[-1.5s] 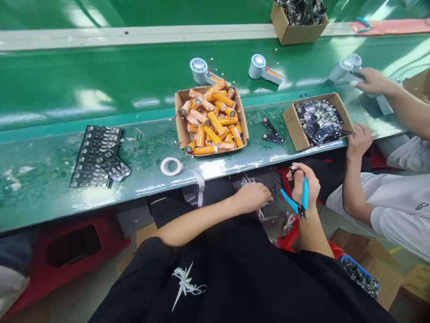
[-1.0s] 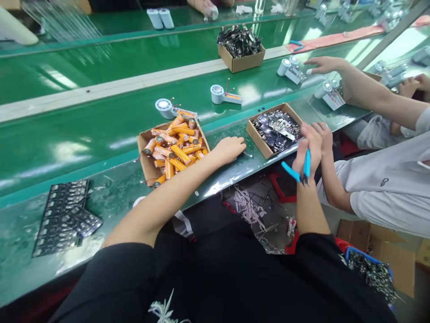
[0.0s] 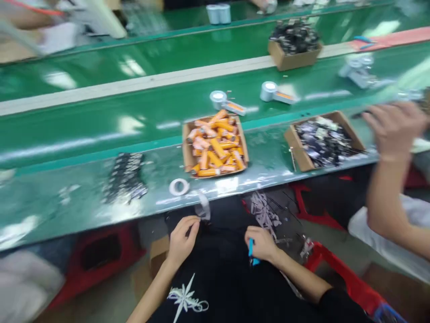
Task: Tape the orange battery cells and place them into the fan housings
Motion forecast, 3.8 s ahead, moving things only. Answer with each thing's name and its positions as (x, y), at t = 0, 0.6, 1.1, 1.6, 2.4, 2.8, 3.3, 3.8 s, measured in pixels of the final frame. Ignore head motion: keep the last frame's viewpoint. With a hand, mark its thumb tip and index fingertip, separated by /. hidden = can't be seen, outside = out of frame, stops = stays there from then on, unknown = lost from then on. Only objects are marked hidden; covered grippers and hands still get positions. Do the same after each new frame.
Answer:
blue-handled cutters: (252, 253) (234, 260) (235, 247) (251, 236) (211, 232) (215, 244) (214, 238) (212, 244)
small black circuit board piece: (136, 188) (136, 188) (136, 188) (136, 188) (178, 257) (205, 259) (201, 242) (195, 253)
left hand: (197, 220)/(201, 220) (217, 206)/(224, 204) (277, 160)/(280, 159) unknown
right hand: (251, 245)/(246, 245) (233, 275)/(234, 256) (230, 256)/(238, 246) (246, 236)/(240, 235) (199, 246)/(200, 231) (207, 250)/(208, 241) (205, 243)/(209, 233) (206, 234)/(216, 252)

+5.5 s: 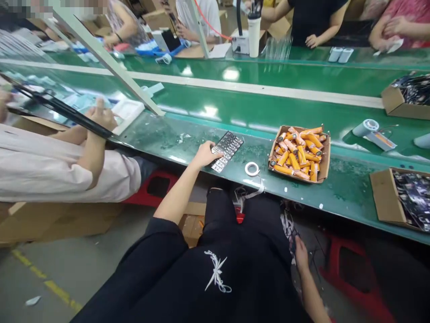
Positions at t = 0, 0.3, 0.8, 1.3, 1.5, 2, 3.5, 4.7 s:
blue-handled cutters: hidden (279, 228) (251, 212) (252, 214) (246, 213) (245, 215) (247, 212) (245, 219)
large black circuit board panel: (226, 150) (222, 181) (210, 179) (212, 179) (218, 179) (222, 183) (222, 183) (229, 189)
left hand: (224, 153)/(214, 147) (220, 187)/(215, 179) (216, 194)/(210, 178) (218, 196)/(211, 182) (220, 194)/(216, 185) (221, 196)/(218, 189) (221, 197)/(217, 189) (228, 199)/(226, 193)

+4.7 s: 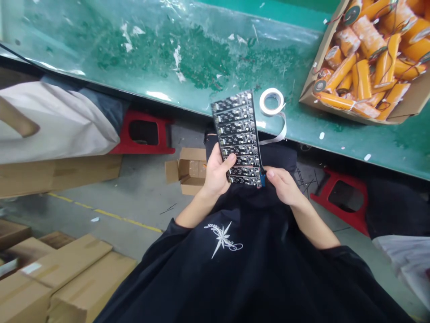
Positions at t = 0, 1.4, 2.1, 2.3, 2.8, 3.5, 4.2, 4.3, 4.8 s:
blue-handled cutters: (263, 178) (275, 173) (269, 176) (270, 177) (271, 169) (335, 173) (398, 141) stops
large black circuit board panel: (238, 139) (253, 160) (247, 172) (249, 173) (247, 177) (247, 181) (255, 181) (259, 184) (266, 195)
left hand: (238, 154)/(233, 144) (245, 173)/(248, 159) (244, 156)/(246, 154) (245, 155)/(249, 155) (249, 158)/(251, 159) (249, 161)/(251, 159) (271, 175)/(262, 178) (270, 170)/(256, 178) (281, 181)/(261, 186)
right hand: (267, 171)/(257, 183) (283, 160)/(271, 176) (272, 170)/(263, 183) (273, 167)/(265, 184) (277, 166)/(263, 175) (325, 170)/(323, 170) (272, 176)/(272, 181) (275, 176)/(273, 182) (289, 170)/(274, 173)

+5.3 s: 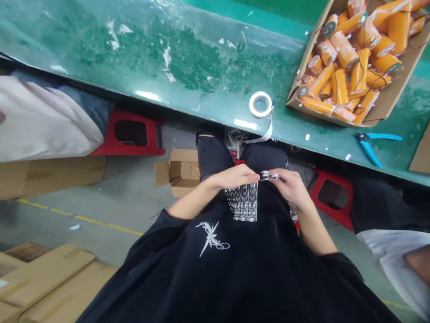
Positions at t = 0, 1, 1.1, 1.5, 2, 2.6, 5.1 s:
large black circuit board panel: (245, 197) (254, 181) (257, 179) (256, 182) (257, 180) (251, 178) hidden
left hand: (265, 178)/(245, 185) (254, 162)/(245, 174) (253, 163)/(245, 175) (256, 160)/(245, 174) (251, 162)/(243, 174) (246, 157)/(248, 161) (256, 166)/(258, 177)
right hand: (267, 180)/(264, 180) (259, 181)/(257, 171) (261, 177)/(260, 170) (263, 183)/(260, 170) (257, 178)/(263, 168) (254, 183)/(253, 168) unknown

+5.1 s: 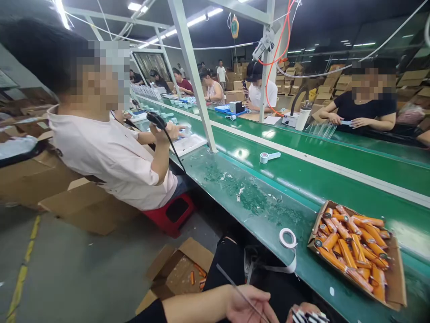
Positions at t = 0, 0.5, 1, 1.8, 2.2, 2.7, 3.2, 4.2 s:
white tape roll: (288, 238) (288, 238) (288, 238) (288, 238) (288, 238) (286, 233) (272, 230) (278, 251)
orange battery cell: hidden hidden hidden hidden hidden hidden (328, 249) (297, 255)
left hand: (273, 303)/outside outside outside (259, 266)/(258, 267) (256, 279)/(258, 274) (284, 244)/(285, 241) (265, 236)/(273, 237) (270, 254)/(278, 253)

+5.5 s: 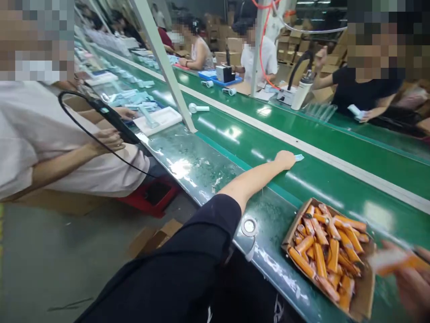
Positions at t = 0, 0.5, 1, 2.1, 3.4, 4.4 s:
white tape roll: (249, 226) (249, 226) (249, 226) (219, 218) (238, 254) (242, 283)
orange battery cell: hidden (317, 172) hidden (308, 209) stops
orange battery cell: hidden hidden hidden hidden (346, 246) (256, 286)
light blue fan housing: (294, 159) (304, 175) (300, 172) (306, 196) stops
left hand: (298, 166)/(292, 159) (304, 163)/(302, 166) (308, 165)/(307, 168) (210, 227)/(216, 227) (228, 261)/(239, 269) (231, 288)/(225, 299)

